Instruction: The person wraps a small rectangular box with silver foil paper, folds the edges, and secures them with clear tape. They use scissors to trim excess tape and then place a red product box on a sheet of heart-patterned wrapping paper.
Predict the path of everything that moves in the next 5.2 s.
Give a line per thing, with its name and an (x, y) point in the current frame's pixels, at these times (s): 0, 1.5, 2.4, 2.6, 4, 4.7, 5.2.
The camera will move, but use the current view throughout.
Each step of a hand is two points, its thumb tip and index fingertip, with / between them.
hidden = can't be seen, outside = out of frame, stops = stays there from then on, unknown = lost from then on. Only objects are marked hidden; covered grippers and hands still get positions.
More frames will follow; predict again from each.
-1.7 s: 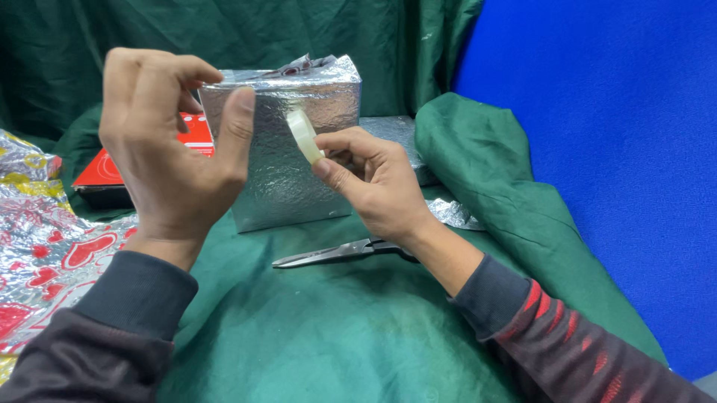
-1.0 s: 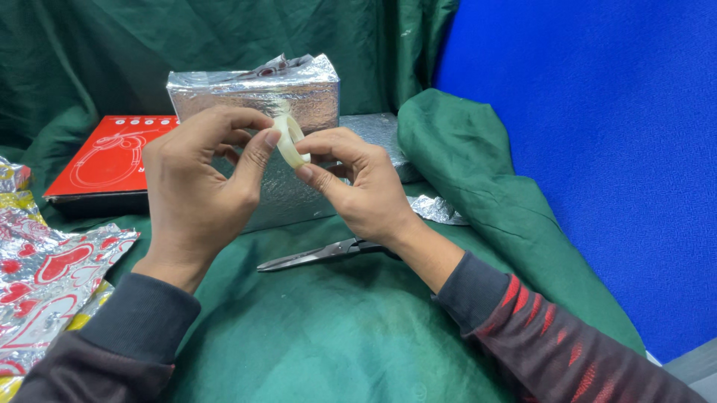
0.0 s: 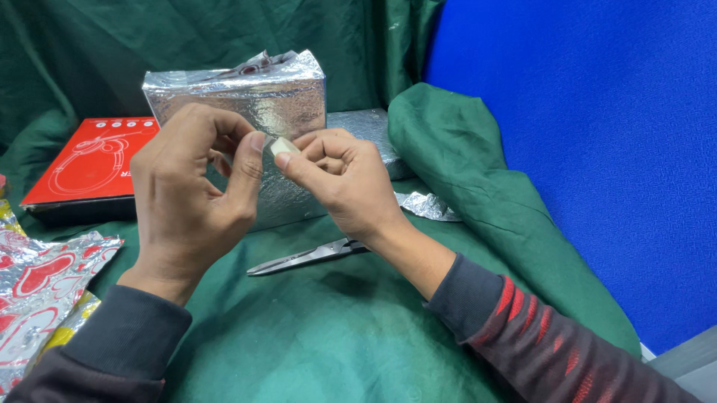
silver foil-wrapped box: (247, 143) (247, 143) (253, 151) (252, 153) (281, 166) (280, 179) (284, 176)
roll of clear tape: (287, 154) (320, 177) (339, 157) (345, 151) (375, 165) (378, 184) (378, 181)
left hand: (263, 137)/(247, 146) (176, 110)/(185, 99) (276, 118)/(257, 48) (276, 126)/(268, 56) (309, 183)/(345, 143) (306, 197)/(340, 161) (300, 190)/(342, 157)
right hand: (283, 159)/(291, 164) (301, 160)/(301, 154) (329, 142)/(334, 138) (330, 148)/(337, 144) (358, 130)/(356, 139) (355, 146)/(356, 157) (347, 142)/(353, 162)

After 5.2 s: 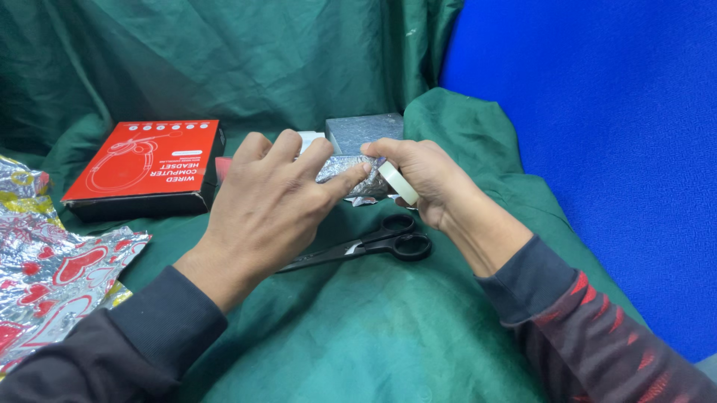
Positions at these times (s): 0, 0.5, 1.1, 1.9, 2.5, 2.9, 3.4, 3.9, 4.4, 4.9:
silver foil-wrapped box: (308, 177) (302, 151) (309, 153) (310, 143) (299, 163) (294, 157) (291, 156) (291, 155) stops
roll of clear tape: (398, 182) (372, 147) (395, 145) (386, 185) (365, 139) (364, 133) (360, 131) (350, 129) stops
left hand: (324, 191)/(365, 158) (322, 174)/(347, 133) (327, 170)/(358, 133) (322, 170)/(353, 124) (316, 123)/(340, 79) (349, 94)/(322, 75) (350, 91)/(321, 66) (353, 94)/(326, 71) (351, 94)/(327, 75) (348, 95)/(321, 70)
right hand: (368, 145)/(373, 164) (375, 135)/(391, 130) (388, 108)/(388, 150) (380, 156)/(385, 186) (365, 110)/(364, 164) (370, 113)/(351, 149) (361, 120)/(351, 158) (347, 132)/(335, 159) (341, 142)/(330, 150) (335, 147)/(327, 148)

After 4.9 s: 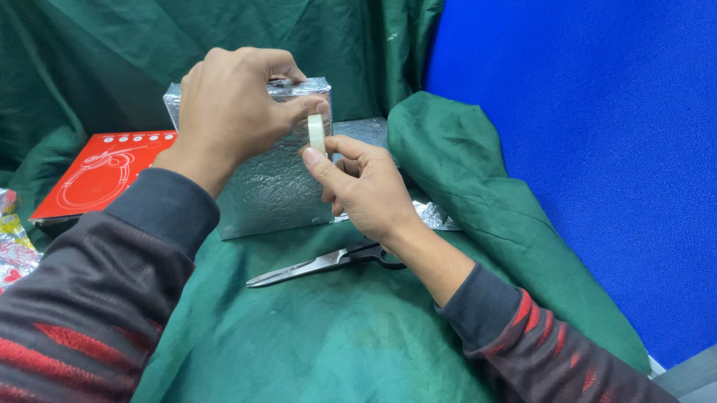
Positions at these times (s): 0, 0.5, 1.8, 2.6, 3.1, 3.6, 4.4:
silver foil-wrapped box: (260, 159) (246, 150) stops
roll of clear tape: (317, 137) (318, 134) (279, 136) (281, 140) (275, 142) (260, 147) (211, 146)
black-handled scissors: (335, 259) (335, 259) (343, 262) (397, 158) (374, 150) (372, 162) (346, 261)
left hand: (320, 104)/(293, 81) (292, 83)/(260, 88) (273, 104)/(293, 134) (275, 115)/(297, 132) (272, 117)/(291, 132) (255, 122)/(277, 134) (196, 125)/(219, 131)
right hand: (307, 154)/(301, 155) (309, 158)/(301, 153) (392, 269)/(372, 245) (437, 186)/(404, 160) (407, 178)/(378, 151) (405, 191)/(375, 161) (396, 272)/(356, 241)

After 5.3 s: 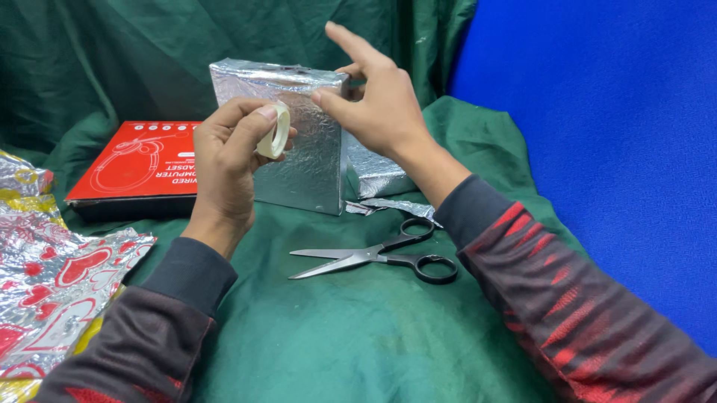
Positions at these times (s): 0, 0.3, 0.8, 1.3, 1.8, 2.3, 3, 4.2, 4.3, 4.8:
silver foil-wrapped box: (285, 137) (282, 139) (294, 149) (294, 149) (294, 149) (294, 149) (294, 149) (287, 146) (286, 146) (304, 140)
roll of clear tape: (273, 130) (192, 51) (259, 29) (319, 88) (324, 121) (326, 122) (343, 138) (342, 156) (342, 158) (349, 157)
left hand: (264, 112)/(282, 114) (171, 22)/(185, 27) (273, 30)/(249, 5) (311, 66)/(312, 53) (313, 98)/(311, 90) (313, 84)/(301, 88) (313, 75)/(301, 76) (279, 111)/(252, 62) (282, 120)/(253, 77) (304, 177)/(287, 118)
right hand: (321, 96)/(340, 22) (329, 120)/(341, 29) (349, 94)/(368, 30) (307, 129)/(303, 109) (315, 159)/(312, 137) (319, 119)/(322, 143) (327, 116)/(313, 100) (329, 130)/(325, 125) (329, 131)/(323, 127) (340, 123)/(327, 133)

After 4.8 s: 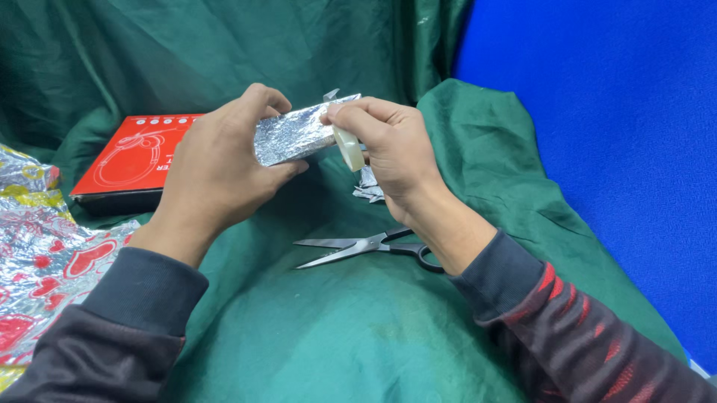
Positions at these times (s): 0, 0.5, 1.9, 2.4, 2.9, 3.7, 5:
silver foil-wrapped box: (303, 130) (314, 148) (305, 128) (316, 172) (313, 175) (312, 173) (297, 117)
roll of clear tape: (348, 146) (359, 153) (370, 142) (356, 169) (358, 173) (358, 179) (341, 131)
left hand: (302, 168)/(282, 107) (304, 180)/(296, 91) (298, 160)/(306, 102) (291, 206)/(317, 98) (295, 208)/(328, 120) (296, 209)/(324, 139) (281, 157)/(295, 91)
right hand: (337, 110)/(324, 121) (342, 120)/(335, 139) (356, 106)/(347, 123) (342, 136)/(334, 153) (342, 143)/(337, 160) (338, 147)/(331, 162) (336, 98)/(338, 141)

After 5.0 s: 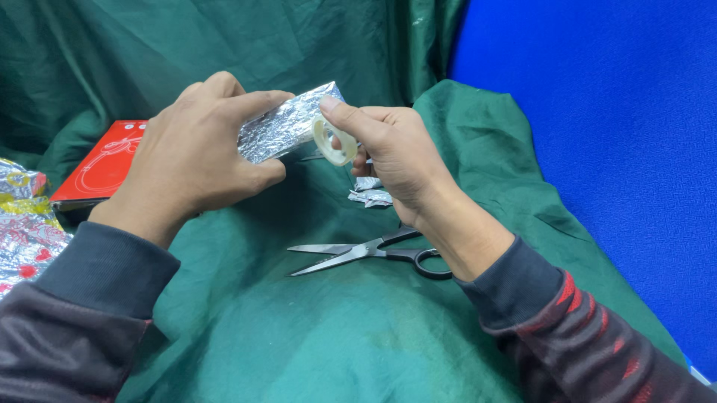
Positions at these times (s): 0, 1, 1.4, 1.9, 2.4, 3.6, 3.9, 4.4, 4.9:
silver foil-wrapped box: (289, 125) (291, 133) (288, 145) (291, 147) (290, 146) (276, 134) stops
roll of clear tape: (334, 140) (343, 131) (335, 117) (331, 117) (321, 120) (287, 116) (276, 119) (280, 125) (278, 129)
black-handled scissors: (369, 249) (369, 249) (369, 249) (369, 249) (369, 249) (362, 254) (371, 256) (379, 247) (416, 163)
left hand: (272, 166)/(286, 99) (276, 129)/(288, 55) (299, 107)/(281, 60) (318, 80)/(280, 67) (311, 67)/(280, 45) (282, 81)/(288, 106) (266, 76)/(283, 111) (276, 86)/(287, 114) (273, 95)/(283, 120)
right hand: (328, 107)/(330, 150) (333, 101)/(349, 141) (343, 93)/(331, 135) (335, 99)/(325, 136) (320, 116)/(313, 137) (411, 254)/(368, 249) (422, 255)/(379, 244) (427, 263)/(405, 235) (458, 205)/(418, 157)

